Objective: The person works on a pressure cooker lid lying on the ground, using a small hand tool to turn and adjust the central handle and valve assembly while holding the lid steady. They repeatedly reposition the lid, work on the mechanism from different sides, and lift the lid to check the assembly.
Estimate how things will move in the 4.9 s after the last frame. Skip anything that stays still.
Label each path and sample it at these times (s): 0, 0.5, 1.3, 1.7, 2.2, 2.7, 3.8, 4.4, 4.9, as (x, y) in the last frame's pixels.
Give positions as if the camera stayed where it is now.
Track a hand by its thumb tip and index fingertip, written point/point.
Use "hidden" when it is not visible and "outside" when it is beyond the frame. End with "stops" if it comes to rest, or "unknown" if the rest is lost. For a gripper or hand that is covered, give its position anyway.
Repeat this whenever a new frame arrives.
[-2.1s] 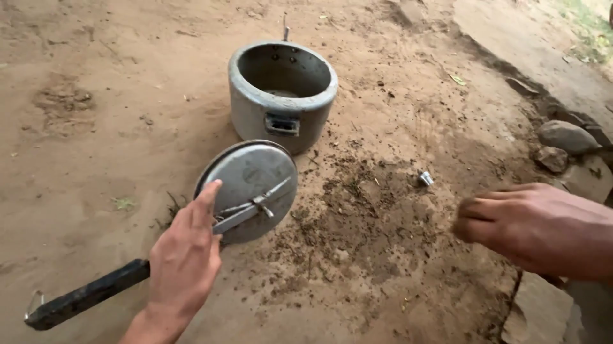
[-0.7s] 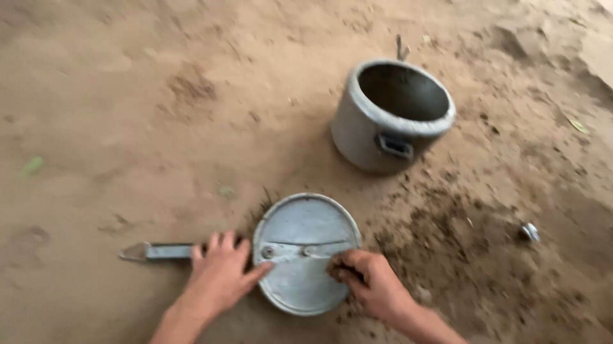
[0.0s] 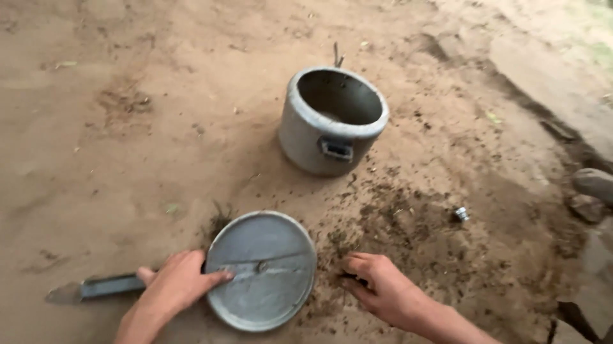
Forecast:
pressure cooker lid with black handle: (261, 271) (260, 260) (260, 247) (274, 243) (275, 246) (275, 255) (283, 254) stops
small dark muddy scrubber: (351, 276) (314, 208) (270, 208) (294, 219) (318, 230) (309, 238) (267, 264) (272, 265) (277, 262)
left hand: (229, 275)/(203, 270) (226, 253)/(205, 255) (208, 253)/(202, 264) (228, 246)/(223, 262) (232, 242)/(226, 258) (232, 255)/(225, 271) (239, 262)/(240, 266) (242, 262)/(248, 264) (242, 259)/(245, 268)
right hand: (344, 284)/(344, 276) (308, 217)/(302, 213) (266, 215)/(263, 212) (298, 204)/(299, 206) (304, 235)/(301, 231) (295, 240)/(285, 235) (264, 264)/(261, 255) stops

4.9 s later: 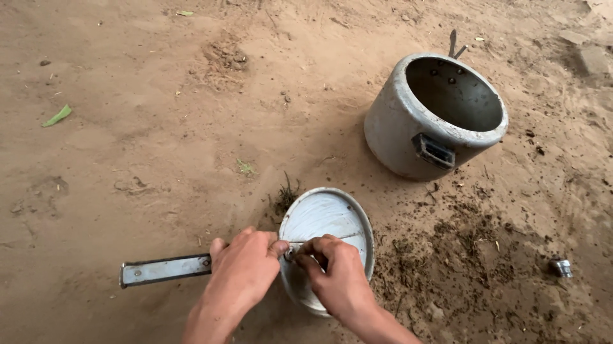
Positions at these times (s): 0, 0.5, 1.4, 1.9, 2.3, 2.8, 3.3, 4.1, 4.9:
small dark muddy scrubber: (314, 259) (314, 256) (299, 255) (287, 250) (290, 246) (293, 236) (302, 254) (351, 252) (343, 237)
left hand: (280, 245)/(280, 255) (274, 242)/(273, 251) (272, 244)/(270, 261) (269, 249)/(266, 265) (266, 249)/(262, 267) (266, 246)/(264, 261) (268, 244)/(266, 263) (267, 243)/(267, 256) (271, 243)/(270, 256)
right hand: (304, 257)/(301, 252) (297, 252)/(297, 246) (291, 255)/(291, 244) (295, 252)/(282, 239) (299, 251)/(282, 236) (299, 254)/(275, 240) (299, 253)/(295, 241) (341, 250)/(337, 242) (335, 240)/(329, 236)

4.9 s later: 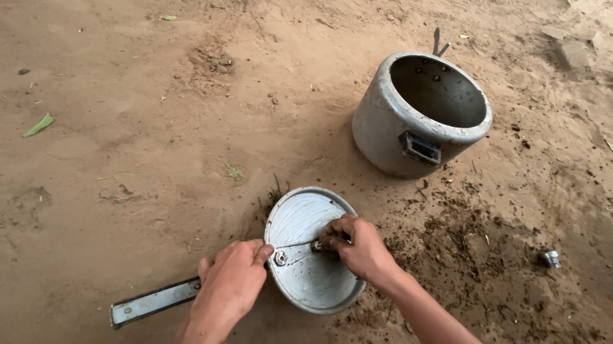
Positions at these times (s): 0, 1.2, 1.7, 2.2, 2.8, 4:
small dark muddy scrubber: (339, 237) (341, 257) (325, 254) (320, 275) (314, 300) (352, 226)
left hand: (267, 247)/(267, 259) (269, 246)/(267, 256) (273, 251)/(272, 252) (276, 250)/(274, 248) (273, 250)/(269, 254) (284, 259)/(273, 265)
right hand: (331, 240)/(325, 236) (333, 257)/(332, 252) (321, 251)/(320, 244) (330, 255)/(316, 248) (318, 297)/(310, 285) (345, 225)/(345, 217)

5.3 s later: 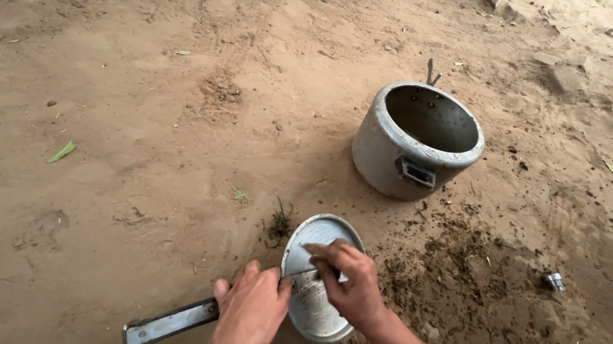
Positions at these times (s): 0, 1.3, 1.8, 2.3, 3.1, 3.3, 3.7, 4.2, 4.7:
pressure cooker lid with black handle: (321, 277) (320, 278) (320, 277) (340, 222) (336, 268) (338, 267) (344, 262) stops
small dark muddy scrubber: (329, 265) (328, 249) (384, 224) (487, 210) (379, 292) (363, 303) (354, 292) (344, 293) (332, 300)
left hand: (288, 282)/(278, 289) (286, 281)/(278, 283) (293, 286)/(265, 304) (291, 266)/(286, 224) (292, 293)/(274, 279) (281, 294)/(273, 264) (291, 291)/(293, 264) (284, 292)/(287, 273) (282, 275)/(283, 275)
right hand: (318, 267)/(304, 252) (321, 243)/(313, 235) (378, 224)/(370, 214) (477, 199)/(477, 190) (370, 288)/(367, 274) (348, 294)/(346, 280) (342, 283)/(342, 271) (332, 288)/(330, 277) (323, 294)/(320, 283)

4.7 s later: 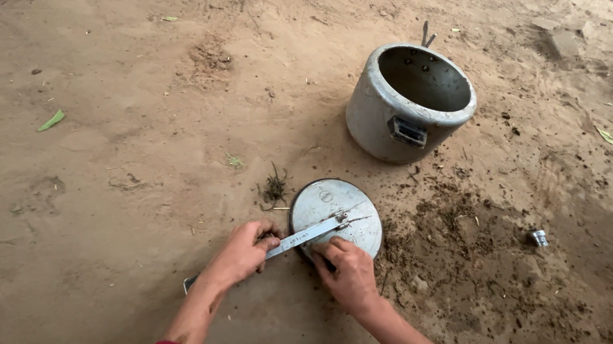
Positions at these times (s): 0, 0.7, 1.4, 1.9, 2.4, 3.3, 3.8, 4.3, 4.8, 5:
pressure cooker lid with black handle: (334, 225) (336, 224) (335, 224) (336, 227) (336, 227) (330, 231) (326, 233) (313, 240) stops
small dark muddy scrubber: (327, 262) (339, 256) (328, 286) (346, 293) (363, 300) (388, 272) (387, 244) (378, 291) (379, 253) (378, 281)
left hand: (278, 241)/(279, 240) (279, 240)/(280, 241) (280, 240)/(279, 242) (280, 242)/(279, 242) (284, 244)/(274, 247) (294, 254)/(314, 226) (287, 257)/(307, 228) (274, 253)/(289, 229) (298, 251)/(310, 226) (297, 250)/(312, 227)
right hand: (317, 256)/(315, 247) (328, 251)/(323, 243) (324, 283)/(325, 274) (304, 269)/(310, 266) (352, 289)/(356, 285) (379, 261)/(381, 259) (386, 238)/(387, 232) (368, 282)/(367, 273) (370, 246)/(374, 240) (369, 269)/(368, 263)

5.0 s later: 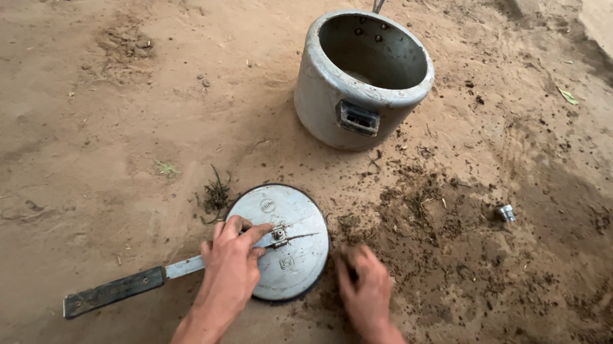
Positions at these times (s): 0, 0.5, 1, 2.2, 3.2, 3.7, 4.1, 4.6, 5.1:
pressure cooker lid with black handle: (276, 242) (276, 242) (277, 241) (260, 261) (264, 263) stops
small dark muddy scrubber: (350, 269) (349, 252) (344, 257) (342, 289) (341, 288) (334, 252) (337, 254) (340, 263) (329, 236)
left hand: (258, 252)/(273, 224) (260, 252)/(271, 224) (260, 251)/(272, 223) (231, 267)/(258, 240) (239, 270)/(261, 247) stops
right hand: (340, 259)/(338, 252) (340, 242)/(342, 237) (338, 248)/(339, 238) (328, 282)/(329, 269) (330, 284)/(333, 269) (324, 249)/(327, 237) (326, 248)/(325, 239) (331, 263)/(329, 250) (325, 238)/(324, 230)

